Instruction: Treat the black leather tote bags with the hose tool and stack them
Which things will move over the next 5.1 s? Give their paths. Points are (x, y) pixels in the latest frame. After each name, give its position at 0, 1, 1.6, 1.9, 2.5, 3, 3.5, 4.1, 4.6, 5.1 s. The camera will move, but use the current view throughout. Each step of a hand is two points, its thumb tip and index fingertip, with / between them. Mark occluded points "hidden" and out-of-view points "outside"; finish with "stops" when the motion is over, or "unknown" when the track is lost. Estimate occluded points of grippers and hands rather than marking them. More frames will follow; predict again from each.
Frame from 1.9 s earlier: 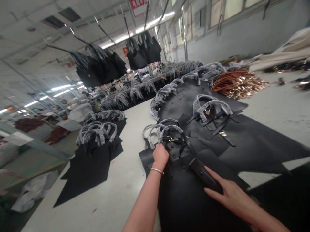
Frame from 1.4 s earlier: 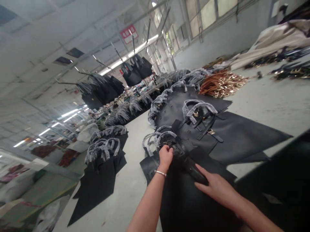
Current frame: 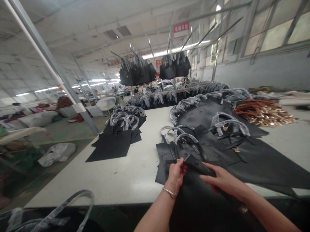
black hose tool with flat nozzle: (206, 172) (206, 164) (204, 162) (214, 158) (271, 188) (294, 208) (267, 198) (261, 189) (266, 188) (263, 189)
black leather tote bag: (199, 200) (194, 186) (193, 185) (196, 185) (202, 190) (194, 182) (191, 176) (186, 170) stops
left hand: (183, 156)/(184, 162) (184, 140)/(182, 148) (182, 142)/(182, 152) (176, 143)/(177, 150) (202, 155)/(197, 151) (194, 149)/(189, 145) (195, 147)/(191, 139) (222, 174)/(224, 166) (220, 173)/(225, 168) (215, 177)/(232, 179)
right hand: (200, 173)/(197, 162) (202, 168)/(199, 156) (199, 164)/(198, 155) (207, 159)/(209, 152) (261, 186)/(267, 182) (280, 202)/(283, 200) (256, 196)/(253, 198) (250, 186)/(248, 181) (252, 185)/(250, 181) (250, 186)/(248, 182)

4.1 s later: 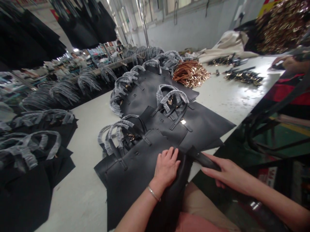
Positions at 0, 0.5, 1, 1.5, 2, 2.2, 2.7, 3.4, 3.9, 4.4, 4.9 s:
black hose tool with flat nozzle: (209, 163) (212, 160) (211, 163) (218, 160) (227, 171) (228, 170) (222, 167) (213, 153) (225, 163) (215, 159) (213, 159)
left hand: (179, 161)/(179, 150) (177, 162)/(180, 152) (174, 168)/(187, 161) (179, 167)/(185, 164) (192, 161)/(190, 162) (194, 161)/(191, 161) (188, 152)/(189, 155) (183, 150)/(186, 150) (188, 151)/(188, 154) (183, 147)/(185, 151) (181, 152)/(184, 149)
right hand: (203, 168)/(198, 156) (203, 167)/(200, 155) (203, 169)/(199, 158) (208, 166)/(205, 152) (220, 174)/(217, 159) (220, 173)/(217, 158) (214, 173)/(212, 157) (202, 156)/(202, 151) (215, 166)/(213, 155) (206, 163)/(203, 152) (205, 163)/(202, 155)

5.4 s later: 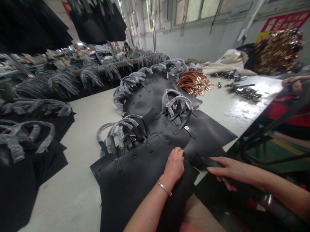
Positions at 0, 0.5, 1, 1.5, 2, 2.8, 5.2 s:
black hose tool with flat nozzle: (214, 165) (216, 168) (209, 162) (207, 164) (208, 165) (215, 170) (191, 162)
black leather tote bag: (144, 182) (144, 182) (144, 182) (144, 182) (153, 182) (151, 189) (145, 227)
left hand: (182, 157)/(186, 155) (182, 158)/(185, 155) (182, 158)/(185, 156) (181, 158)/(184, 155) (150, 149)/(142, 143) (150, 150)/(144, 144) (115, 172)/(113, 179)
right hand: (204, 167)/(204, 168) (208, 170)/(205, 168) (201, 165)/(199, 162) (200, 167)/(197, 158) (201, 170)/(201, 157) (200, 167)/(201, 168) (185, 172)/(181, 153)

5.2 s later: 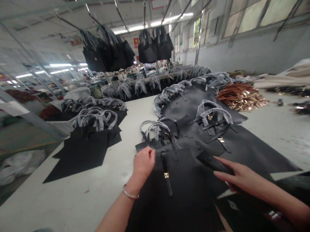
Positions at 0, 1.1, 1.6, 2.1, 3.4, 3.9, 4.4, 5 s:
black hose tool with flat nozzle: (221, 168) (185, 154) (178, 162) (172, 158) (165, 151) (167, 158) (172, 155) (187, 156)
black leather tote bag: (172, 197) (167, 191) (163, 188) (162, 191) (159, 193) (162, 191) (161, 195) (168, 194)
left hand: (155, 152)/(153, 156) (169, 169)/(167, 165) (155, 160)/(152, 147) (157, 163)/(156, 151) (138, 158)/(139, 155) (152, 157)/(146, 156) (152, 157)/(147, 155) (151, 156)/(150, 156)
right hand: (213, 172)/(212, 159) (177, 157)/(178, 148) (172, 166)/(169, 158) (164, 164)/(163, 158) (156, 157)/(158, 147) (160, 161)/(161, 154) (166, 158)/(167, 149) (181, 160)/(183, 149)

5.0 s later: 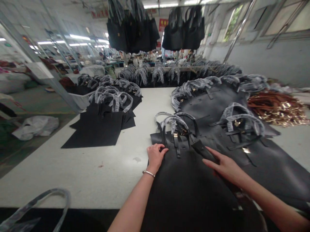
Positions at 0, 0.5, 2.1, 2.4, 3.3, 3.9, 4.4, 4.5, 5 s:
black hose tool with flat nozzle: (211, 158) (224, 166) hidden (243, 164) (242, 175) (241, 181) (231, 167) (230, 166) (241, 153)
black leather tote bag: (184, 190) (178, 186) (132, 152) stops
left hand: (167, 148)/(165, 148) (147, 144)/(147, 147) (199, 179)/(195, 160) (196, 162)/(198, 160) (208, 160)/(204, 159) (202, 165)/(206, 161) (209, 178)/(209, 167) stops
right hand: (205, 160)/(205, 149) (221, 168)/(221, 157) unknown

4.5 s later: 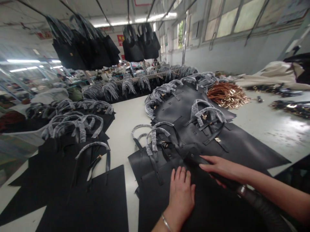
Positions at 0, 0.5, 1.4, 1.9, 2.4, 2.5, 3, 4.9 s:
black hose tool with flat nozzle: (207, 165) (212, 149) (199, 169) (193, 171) (178, 176) (174, 173) (158, 180) hidden
left hand: (194, 184)/(191, 171) (194, 185)/(191, 172) (199, 199)/(197, 186) (199, 207)/(196, 189) (203, 205)/(199, 188) (204, 204)/(200, 188) (204, 205)/(201, 205) (167, 153)/(166, 155)
right hand: (200, 166)/(197, 158) (202, 150)/(201, 142) (194, 172)/(190, 162) (187, 177)/(182, 166) (171, 179)/(169, 169) (166, 178)/(164, 169) (148, 188)/(148, 176) unknown

